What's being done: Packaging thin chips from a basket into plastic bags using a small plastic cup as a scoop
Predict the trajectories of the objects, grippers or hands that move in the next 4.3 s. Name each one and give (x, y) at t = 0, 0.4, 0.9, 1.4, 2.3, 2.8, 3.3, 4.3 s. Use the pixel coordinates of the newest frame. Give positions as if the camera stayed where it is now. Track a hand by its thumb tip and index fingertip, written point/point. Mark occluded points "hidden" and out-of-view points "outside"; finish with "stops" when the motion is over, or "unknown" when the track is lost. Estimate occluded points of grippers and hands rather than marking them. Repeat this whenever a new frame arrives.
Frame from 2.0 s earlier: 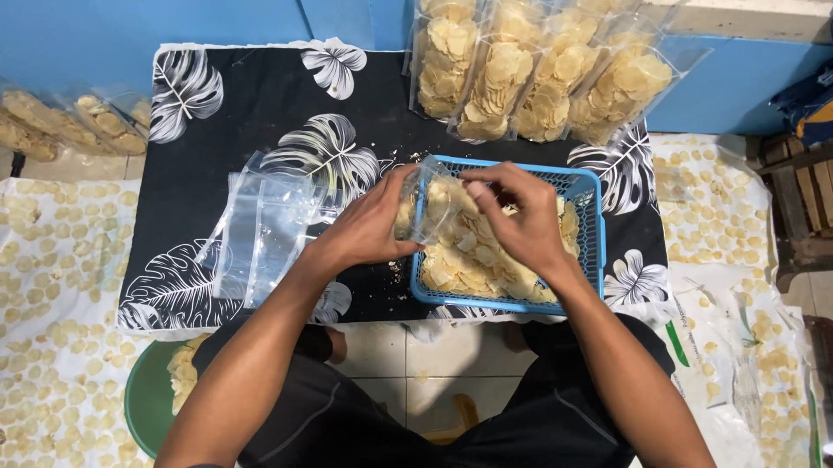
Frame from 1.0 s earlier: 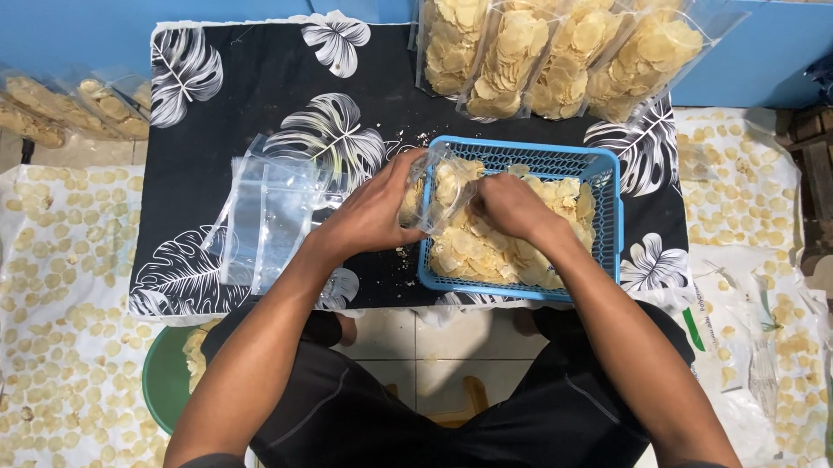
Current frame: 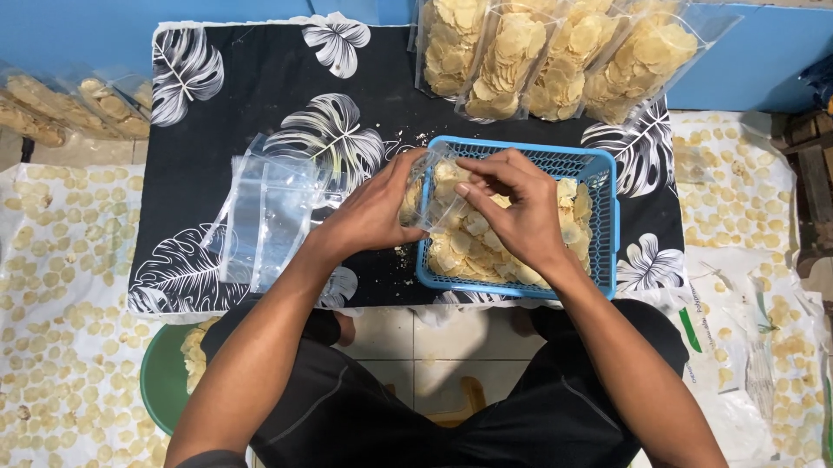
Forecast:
right hand: (456, 187)/(458, 161) (501, 179)/(499, 159) (478, 213)/(480, 208) (454, 220)/(451, 220) (501, 149)/(512, 138) (505, 141)/(500, 136) (478, 213)/(484, 212) (511, 150)/(505, 144)

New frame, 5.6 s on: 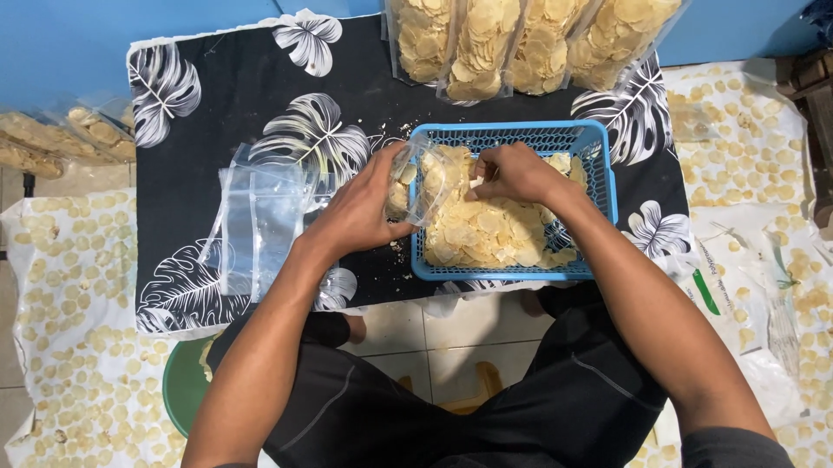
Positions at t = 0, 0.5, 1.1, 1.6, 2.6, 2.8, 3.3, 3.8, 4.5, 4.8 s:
right hand: (473, 200)/(484, 184) (471, 207)/(474, 192) (467, 210)/(479, 194) (461, 205)/(474, 194) (489, 181)/(483, 166) (481, 204)/(478, 197) (473, 208)/(474, 192) (484, 177)/(478, 180) (473, 143)/(465, 132) (498, 189)/(491, 183)

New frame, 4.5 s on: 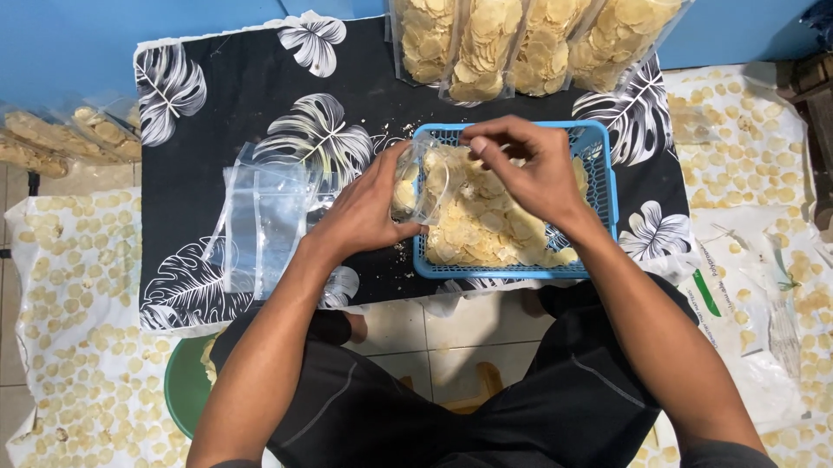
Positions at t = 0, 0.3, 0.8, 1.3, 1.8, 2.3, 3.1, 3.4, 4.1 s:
clear plastic bag partly filled with chips: (419, 181) (419, 178) (420, 182) (419, 180) (425, 180) (393, 148) (421, 174) (411, 183) (421, 174)
left hand: (413, 226)/(408, 141) (412, 226)/(406, 139) (412, 228)/(407, 141) (412, 228)/(407, 141) (424, 225)/(414, 136) (410, 183)/(365, 111) (448, 190)/(390, 115) (442, 187)/(406, 125) (427, 213)/(407, 116)
right hand: (475, 141)/(467, 130) (500, 187)/(493, 182) (489, 223)/(488, 208) (489, 195)/(493, 182) (469, 188)/(461, 158) (465, 166)/(463, 139) (443, 187)/(439, 179) (464, 144)/(437, 145) (478, 141)/(465, 147)

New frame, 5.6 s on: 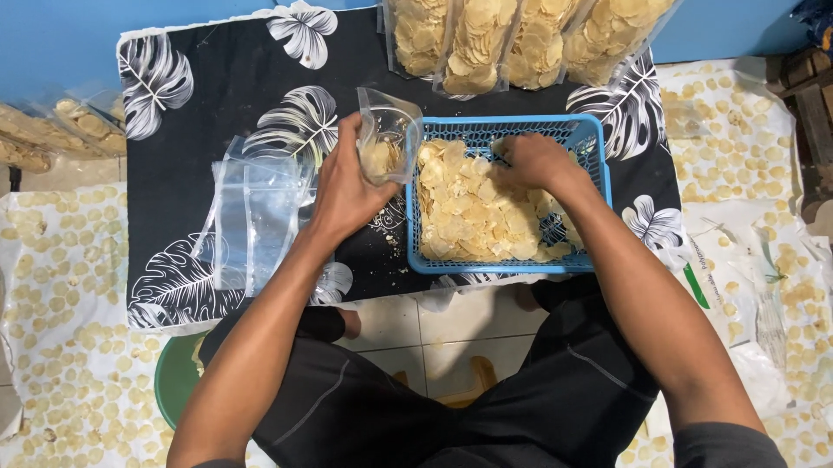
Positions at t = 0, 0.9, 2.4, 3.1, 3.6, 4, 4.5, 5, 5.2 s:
clear plastic bag partly filled with chips: (387, 140) (402, 159) (400, 158) (401, 160) (399, 166) (404, 160) (404, 162) stops
thin pale yellow chips: hidden hidden hidden hidden hidden hidden hidden (470, 176) (427, 172)
left hand: (389, 176)/(367, 113) (401, 175)/(396, 125) (398, 177)/(393, 129) (404, 180)/(389, 128) (400, 181)/(392, 131) (399, 179)/(393, 131) (403, 179)/(395, 131) stops
right hand: (499, 173)/(503, 157) (477, 192)/(447, 151) (481, 170)/(482, 170) (463, 174)/(465, 179) (448, 169)/(436, 160) (473, 167)/(464, 161) (477, 183)/(478, 179) (479, 145)/(482, 145) (442, 184)/(437, 182)

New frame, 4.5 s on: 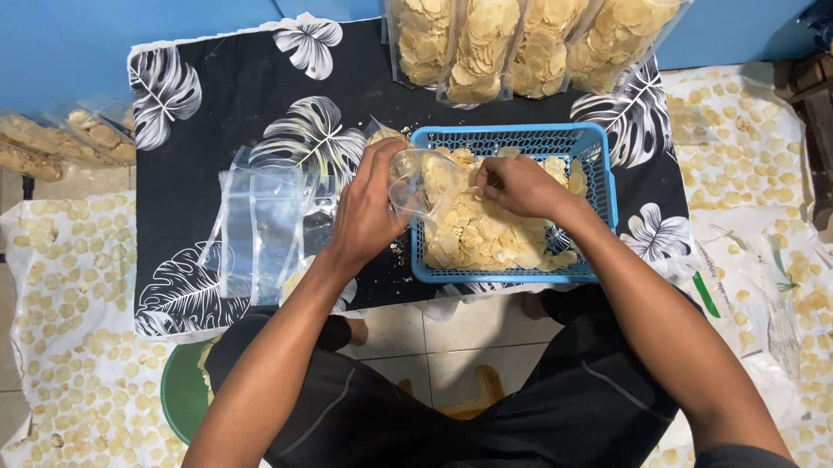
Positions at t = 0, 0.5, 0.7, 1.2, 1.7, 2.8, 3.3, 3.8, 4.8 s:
thin pale yellow chips: hidden (481, 188) (438, 184) hidden hidden hidden hidden hidden hidden
right hand: (486, 192)/(487, 188) (491, 157)/(494, 157) (454, 196)/(449, 195) (483, 144)/(479, 139) (478, 187)/(481, 179) (487, 195)/(490, 191) (510, 179)/(505, 172) (499, 205)/(500, 199) (467, 227)/(454, 179)

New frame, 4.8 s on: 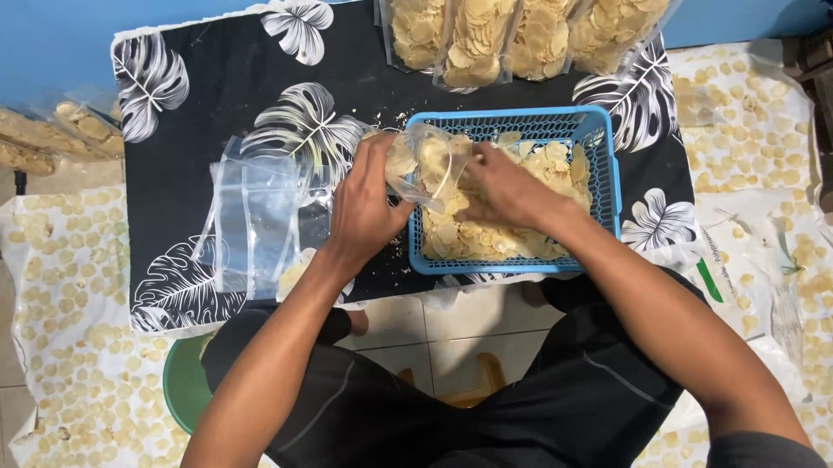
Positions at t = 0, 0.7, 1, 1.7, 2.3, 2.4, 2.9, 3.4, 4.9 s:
thin pale yellow chips: hidden hidden hidden hidden hidden hidden (474, 138) (437, 155) hidden
right hand: (465, 214)/(451, 164) (504, 171)/(474, 147) (495, 168)/(483, 157) (475, 186)/(472, 173) (477, 163)/(481, 168) (477, 164)/(480, 161) (485, 135)/(483, 130) (450, 169)/(445, 144) (496, 130)/(496, 108)

